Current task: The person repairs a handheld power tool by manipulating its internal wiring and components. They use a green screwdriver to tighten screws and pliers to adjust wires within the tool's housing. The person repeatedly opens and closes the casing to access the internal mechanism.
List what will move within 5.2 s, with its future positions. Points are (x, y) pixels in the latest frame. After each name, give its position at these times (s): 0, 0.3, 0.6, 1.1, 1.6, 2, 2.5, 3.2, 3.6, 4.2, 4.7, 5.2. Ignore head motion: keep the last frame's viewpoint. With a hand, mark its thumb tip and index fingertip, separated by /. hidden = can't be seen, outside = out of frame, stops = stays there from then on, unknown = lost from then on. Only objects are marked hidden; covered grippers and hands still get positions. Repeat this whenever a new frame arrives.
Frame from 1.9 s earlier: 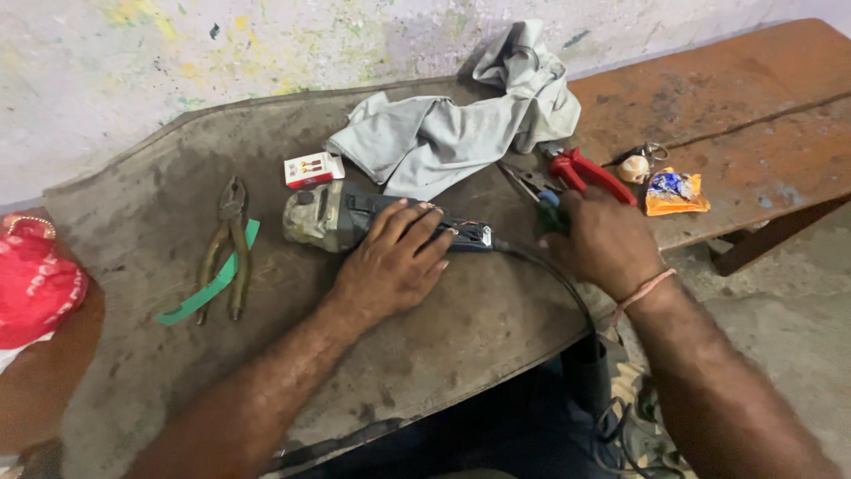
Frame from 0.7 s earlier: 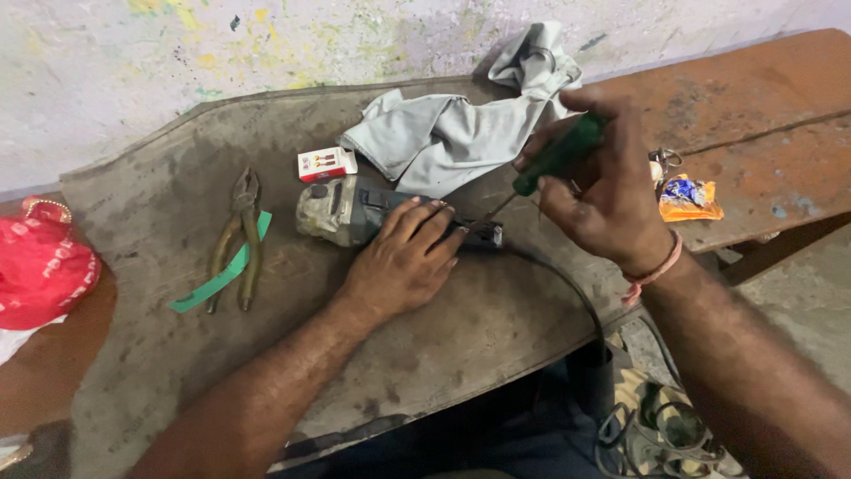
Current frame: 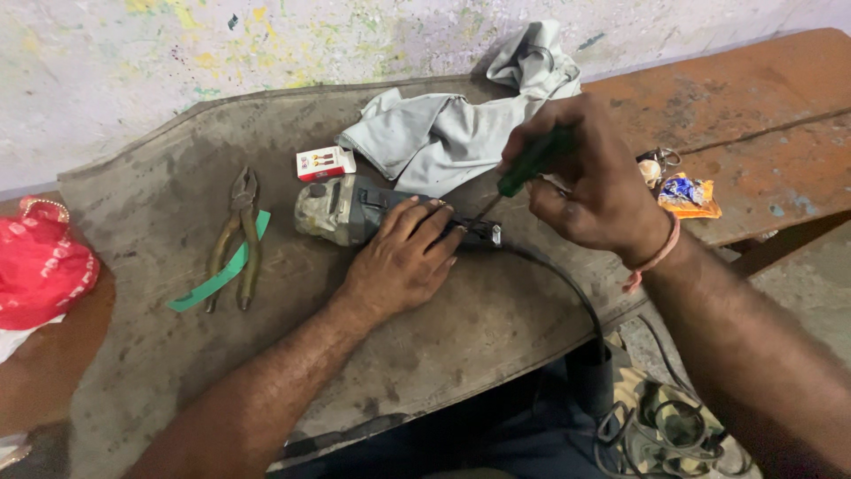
green-handled screwdriver: (519, 177) (512, 180) (512, 180) (513, 182) (507, 173) (513, 165) (508, 165) (514, 169) (517, 172) (505, 172) (503, 173) (497, 171)
left hand: (451, 264)/(458, 231) (451, 263)/(458, 230) (453, 263)/(458, 231) (452, 264)/(458, 232) (453, 262)/(460, 228) (452, 264)/(459, 233) (452, 264)/(459, 229) (450, 261)/(454, 232) (450, 262)/(455, 233) (445, 273)/(476, 236) (466, 281)/(472, 228) (464, 282)/(471, 229)
right hand: (537, 186)/(535, 131) (532, 179)/(527, 141) (535, 179)/(529, 146) (537, 178)/(528, 151) (503, 187)/(517, 119) (492, 182)/(508, 101) (490, 192)/(507, 112) (497, 179)/(506, 105) (507, 171)/(514, 114) (499, 162)/(498, 105) (506, 166)/(497, 109) (501, 168)/(490, 104)

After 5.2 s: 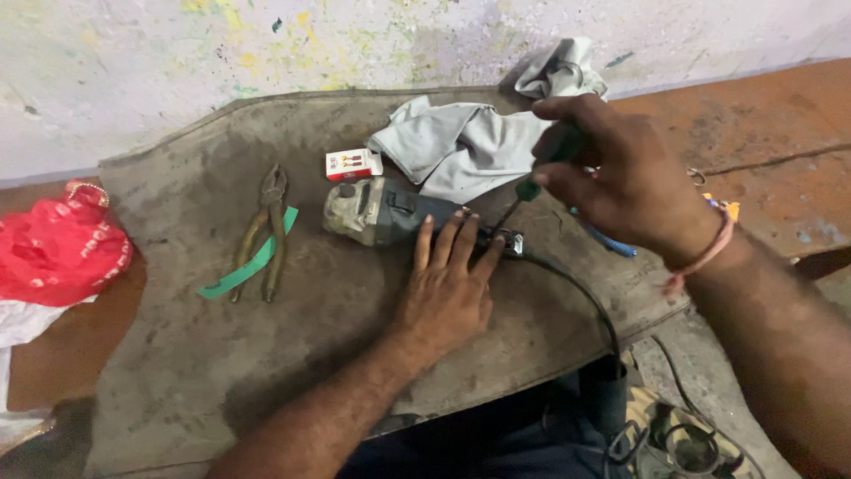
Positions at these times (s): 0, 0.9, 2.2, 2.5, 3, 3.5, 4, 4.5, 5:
right hand: (538, 177)/(532, 115) (529, 187)/(536, 124) (524, 190)/(525, 124) (532, 191)/(537, 127) (518, 181)/(536, 124) (522, 191)/(521, 117) (514, 176)/(543, 110) (531, 169)/(541, 116) (527, 174)/(509, 125)

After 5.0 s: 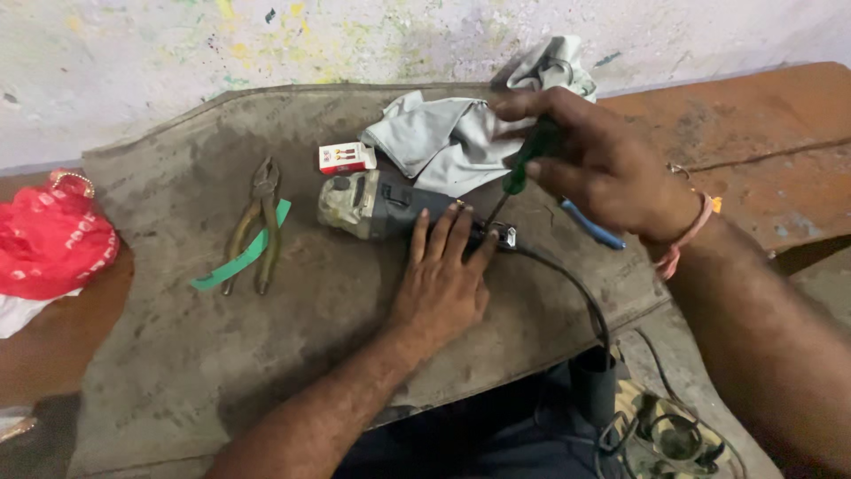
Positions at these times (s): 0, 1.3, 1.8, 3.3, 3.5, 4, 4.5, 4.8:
green-handled screwdriver: (520, 174) (517, 179) (514, 187) (558, 190) (542, 190) stops
left hand: (483, 282)/(491, 231) (482, 283)/(491, 229) (480, 282)/(489, 231) (469, 274)/(469, 209) (467, 273)/(466, 212) (483, 265)/(500, 231) (479, 257)/(505, 233) (477, 258)/(504, 236)
right hand: (522, 168)/(505, 119) (518, 173)/(517, 133) (512, 167)/(514, 124) (568, 195)/(564, 185) (561, 226)/(555, 203) (521, 267)/(517, 243) stops

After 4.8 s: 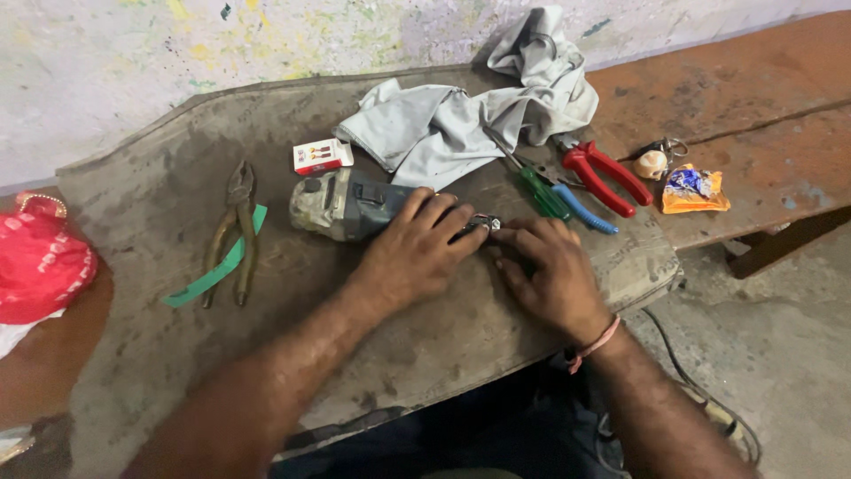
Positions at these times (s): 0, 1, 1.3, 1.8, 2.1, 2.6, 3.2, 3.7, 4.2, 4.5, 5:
blue-grey angle grinder: (387, 212) (392, 216) (389, 220) (394, 218) (397, 215) (399, 213) (401, 213) (400, 214) (409, 224) (417, 224) (421, 222)
left hand: (456, 253)/(482, 229) (398, 259)/(415, 185) (387, 246)/(405, 190) (390, 230)/(410, 185) (392, 244)/(417, 178) (398, 245)/(420, 179) (402, 244)/(421, 176) (401, 243)/(420, 179) (401, 252)/(417, 203) (408, 228)/(416, 206) (401, 259)/(415, 190)
right hand: (502, 265)/(496, 236) (501, 265)/(515, 222) (501, 272)/(512, 218) (501, 276)/(505, 223) (499, 267)/(510, 220) (498, 272)/(504, 235) (481, 279)/(480, 245) (483, 274)/(479, 238) (528, 220)/(514, 209) (488, 205)/(464, 235) (476, 258)/(467, 243)

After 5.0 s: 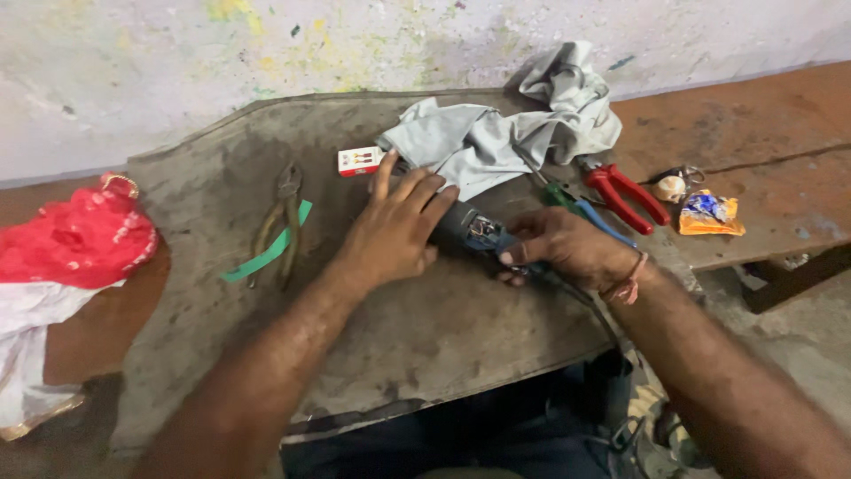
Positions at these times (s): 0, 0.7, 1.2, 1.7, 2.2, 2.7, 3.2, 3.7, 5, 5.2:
left hand: (433, 256)/(453, 191) (425, 262)/(435, 181) (431, 247)/(441, 180) (388, 220)/(430, 161) (400, 241)/(411, 178) (402, 201)/(396, 200) (399, 197)/(399, 197) (397, 193)/(395, 196) stops
right hand: (505, 258)/(496, 245) (511, 266)/(509, 216) (514, 234)/(515, 187) (425, 217)/(441, 159) (430, 228)/(428, 172) (431, 245)/(436, 181) (444, 231)/(441, 178) (444, 237)/(436, 177) (453, 233)/(433, 176) (458, 229)/(430, 172)

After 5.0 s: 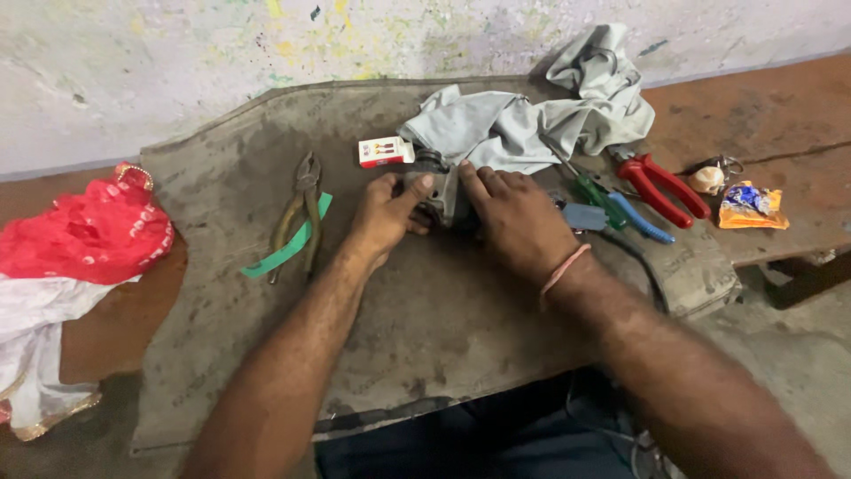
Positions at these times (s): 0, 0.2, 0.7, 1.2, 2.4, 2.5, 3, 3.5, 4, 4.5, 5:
blue-grey angle grinder: (493, 204) (492, 202) (490, 203) (496, 204) (498, 209) (497, 209) (495, 201) (499, 194) (502, 182) stops
green-handled screwdriver: (586, 186) (586, 186) (586, 186) (586, 186) (595, 185) (591, 179) (654, 249) (602, 279) (626, 277) (597, 259) (673, 210)
left hand: (427, 179)/(425, 186) (425, 176)/(425, 187) (425, 177)/(422, 186) (431, 179)/(422, 190) (427, 188)/(423, 181) (427, 188)/(423, 181) (424, 176)/(424, 188) (493, 242)/(498, 183) (538, 215)/(504, 148) (541, 194)/(505, 149) (541, 188)/(505, 151)
right hand: (485, 222)/(466, 163) (491, 218)/(463, 159) (471, 229)/(474, 165) (468, 224)/(479, 167) (596, 194)/(613, 188) (591, 187)/(616, 183) (683, 246)/(723, 228) (605, 291)/(664, 266) (641, 298)/(681, 285) (587, 265)/(641, 214) (604, 207)/(605, 198)

